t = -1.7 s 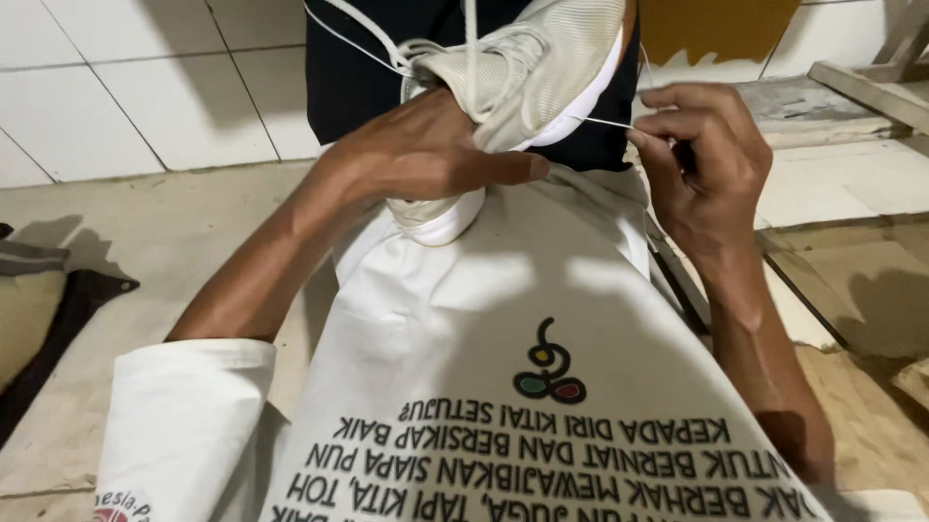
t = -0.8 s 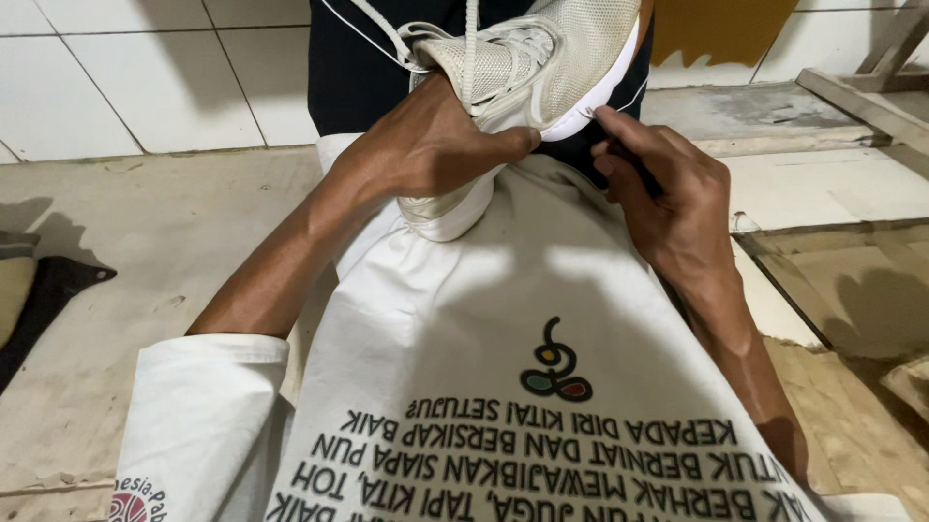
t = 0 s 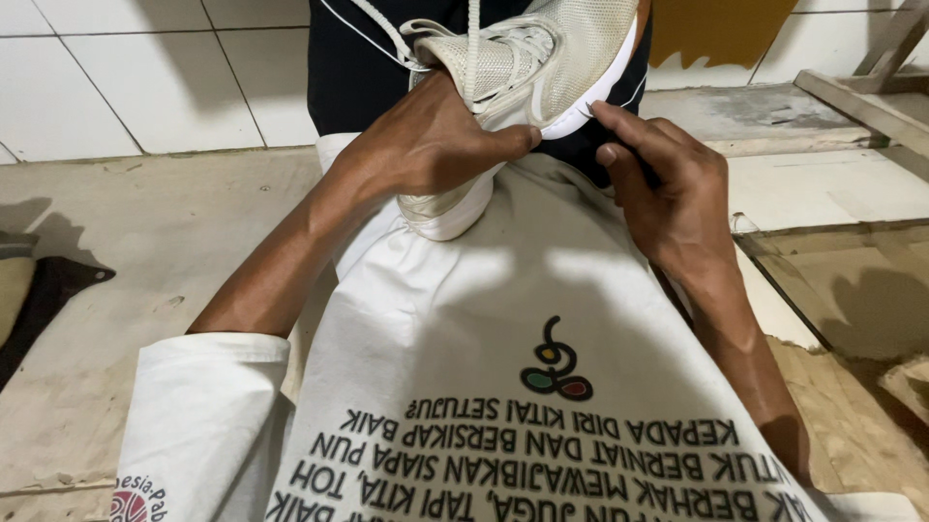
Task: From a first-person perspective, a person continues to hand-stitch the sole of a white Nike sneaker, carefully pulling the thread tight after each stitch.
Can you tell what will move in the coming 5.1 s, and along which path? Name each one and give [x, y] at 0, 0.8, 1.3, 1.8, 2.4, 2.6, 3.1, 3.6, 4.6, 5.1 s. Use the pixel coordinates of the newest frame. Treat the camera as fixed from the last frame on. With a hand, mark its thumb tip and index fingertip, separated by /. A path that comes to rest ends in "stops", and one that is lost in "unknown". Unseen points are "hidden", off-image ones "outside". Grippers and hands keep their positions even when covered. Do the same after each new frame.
white Nike sneaker: [515, 90] [513, 85] [507, 86] [508, 75] [505, 74] [490, 82] [502, 65] [530, 23] [497, 86] [504, 85]
small stitching awl: [630, 151] [626, 142] [602, 128] [612, 113] [601, 94] [588, 96] [586, 72] [597, 61] [605, 75] [608, 94]
white stitching thread: [634, 96] [612, 92] [365, 53] [346, 33] [323, 71] [323, 111] [348, 60] outside [256, 37] [269, 51]
left hand: [535, 144]/[533, 86] [519, 147]/[508, 132] [511, 146]/[495, 131] [550, 139]/[509, 122] [564, 136]/[514, 85] [550, 127]/[503, 85] [552, 110]/[534, 68] [510, 66]/[514, 45] [424, 40]/[418, 79] [452, 126]/[463, 135]
right hand: [609, 155]/[600, 114] [611, 134]/[603, 135] [587, 117]/[588, 127] [580, 113]/[584, 101] [572, 98]/[576, 88] [557, 108]/[561, 95] [561, 81]/[565, 79] [567, 57]/[568, 64] [577, 74]/[576, 78] [578, 101]/[577, 102]

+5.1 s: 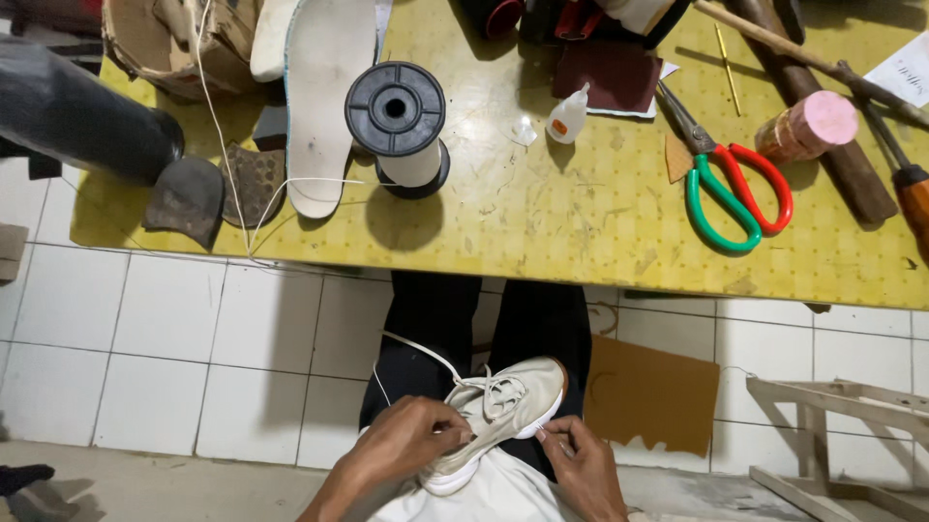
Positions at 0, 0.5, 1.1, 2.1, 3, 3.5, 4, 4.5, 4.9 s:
white Nike sneaker: [493, 421] [498, 407] [507, 405] [505, 403] [509, 401] [512, 401] [508, 401] stops
white stitching thread: [382, 389] [386, 384] [394, 402] [391, 400] [394, 396] [563, 424] [561, 422] [551, 419] [551, 419]
left hand: [463, 438]/[468, 446] [477, 417]/[484, 420] [510, 421]/[504, 428] [512, 424]/[514, 422] [517, 422]/[520, 418] [484, 428]/[483, 428] [495, 417]/[497, 412] [497, 409]/[499, 402] [496, 409]/[494, 406]
right hand: [543, 442]/[543, 444] [546, 449]/[551, 444] [549, 452]/[557, 436] [546, 440]/[555, 424] [543, 438]/[558, 392] [543, 436]/[585, 389] [553, 441]/[578, 391] [546, 437]/[570, 386] [544, 437]/[569, 387]

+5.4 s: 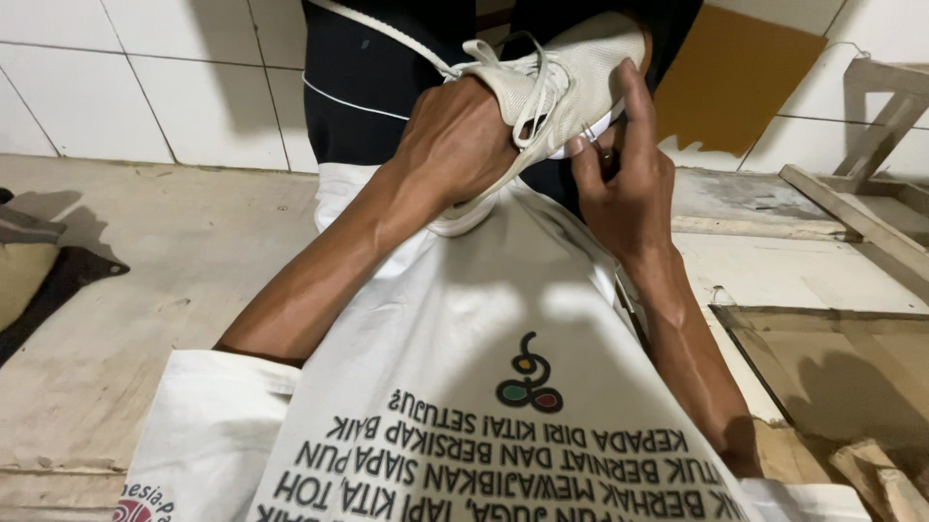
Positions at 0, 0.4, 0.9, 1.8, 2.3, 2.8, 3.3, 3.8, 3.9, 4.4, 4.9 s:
white Nike sneaker: [540, 110] [574, 112] [547, 103] [543, 105] [547, 103] [540, 104] [529, 106] [516, 103] [509, 121] [489, 146] [487, 136]
small stitching awl: [605, 154] [717, 195] [677, 187] [659, 184] [681, 188] [652, 168] [680, 163] [634, 136] [640, 150] [596, 132] [616, 122]
white stitching thread: [592, 139] [659, 146] [631, 141] [641, 104] [632, 103] [627, 106] [623, 123] [588, 133] [593, 141] [555, 135] [420, 133]
left hand: [530, 132]/[524, 121] [550, 113]/[551, 113] [512, 116]/[523, 103] [508, 116]/[520, 105] [507, 117]/[518, 113] [503, 118]/[524, 106] [507, 125]/[510, 118] [505, 120]/[515, 111] [509, 137]/[507, 133] [469, 155]/[462, 157] [368, 142]/[402, 149]
right hand: [583, 154]/[632, 77] [690, 172]/[686, 170] [643, 194]/[663, 142] [628, 170]/[690, 99] [686, 130]/[689, 94] [664, 96]/[648, 121] [666, 142]/[659, 153] [590, 145]/[598, 123] [597, 146]/[603, 144] [557, 126]/[561, 127] [581, 119]/[585, 126]

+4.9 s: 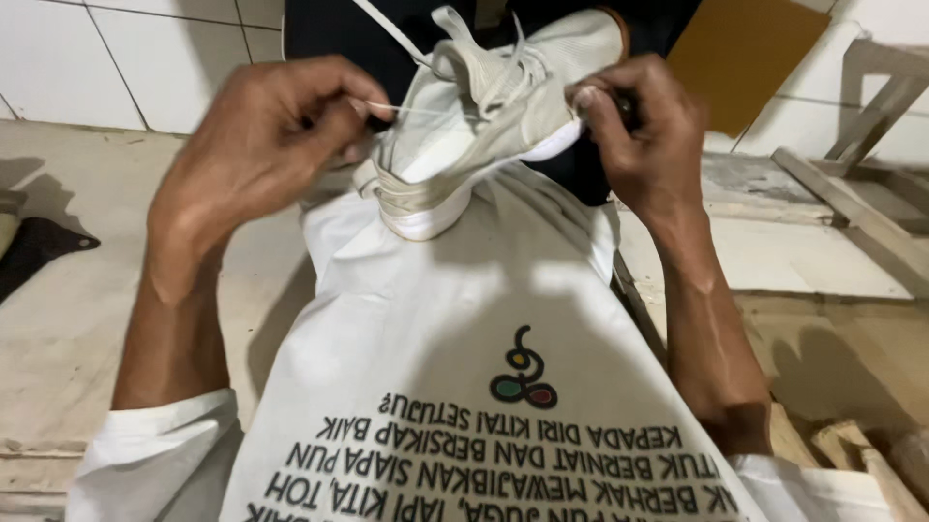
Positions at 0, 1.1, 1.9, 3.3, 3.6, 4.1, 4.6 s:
small stitching awl: [624, 106] hidden [662, 132] [642, 126] [667, 161] [647, 207] [609, 171]
white stitching thread: [414, 110] [625, 112] [588, 129] [399, 116] [602, 123] [613, 108] [614, 118]
left hand: [357, 119]/[394, 128] [490, 163]/[424, 181] [493, 154]/[448, 146] [343, 85]/[274, 53] [509, 203]/[452, 176] [534, 188]/[502, 145] [525, 174]/[531, 125]
right hand: [587, 101]/[591, 108] [860, 143]/[854, 143] [593, 125]/[611, 120] [605, 103]/[610, 112] [632, 125]/[643, 132] [660, 164]/[652, 120] [592, 178]/[581, 132]

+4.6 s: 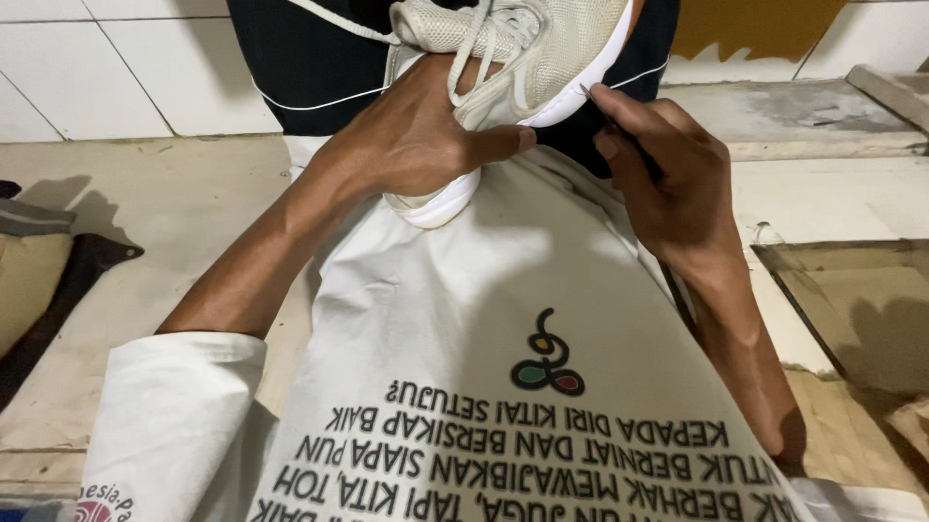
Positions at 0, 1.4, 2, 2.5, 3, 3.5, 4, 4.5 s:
small stitching awl: [630, 139] [627, 135] [630, 144] [605, 131] [587, 124] [596, 111] [627, 134] [624, 132]
white stitching thread: [636, 77] [323, 112] [322, 123] [321, 136] [319, 145] [328, 133] [413, 98] [396, 118]
left hand: [536, 143]/[543, 91] [534, 144]/[529, 121] [522, 155]/[509, 141] [512, 153]/[490, 142] [504, 147]/[483, 136] [532, 162]/[521, 122] [395, 118]/[392, 114] [361, 135]/[358, 125]
right hand: [610, 148]/[599, 97] [605, 144]/[601, 99] [606, 126]/[596, 124] [583, 115]/[582, 120] [575, 104]/[571, 112] [571, 109]/[579, 111] [597, 129]/[610, 125] [596, 132]/[607, 120]

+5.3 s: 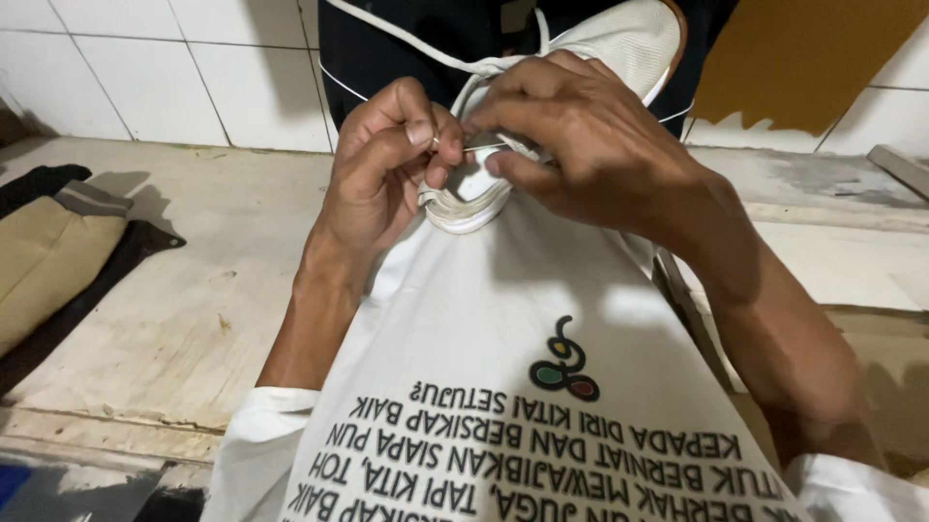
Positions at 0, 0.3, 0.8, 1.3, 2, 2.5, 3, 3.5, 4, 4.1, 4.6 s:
white Nike sneaker: [544, 109] [532, 112] [554, 93] [576, 86] [573, 95] [580, 99] [594, 105] [599, 96] [585, 86] stops
small stitching awl: hidden hidden hidden [659, 130] [672, 142] [666, 145] [652, 141] [665, 148] [658, 142] stops
white stitching thread: [479, 146] [496, 110] [519, 121] [384, 74] [383, 80] [651, 118] [399, 78] [663, 118] [662, 109] [662, 108] [666, 101]
left hand: [431, 140]/[416, 149] [459, 128]/[458, 143] [508, 127]/[519, 119] [572, 109]/[560, 125] [577, 116]/[566, 120] [585, 124]/[578, 118] [600, 138]/[598, 125] [599, 133]/[593, 117] [552, 126]/[544, 110] [555, 125]/[548, 109] [550, 110]/[538, 102]
right hand: [495, 163]/[472, 137] [542, 97]/[501, 64] [575, 10]/[582, 16] [647, 4]/[667, 22] [645, 144]/[644, 132] [642, 145]/[660, 117] [630, 148]/[665, 50] [620, 137]/[706, 71] [626, 129]/[707, 53] [628, 132]/[708, 52] [620, 143]/[722, 46]

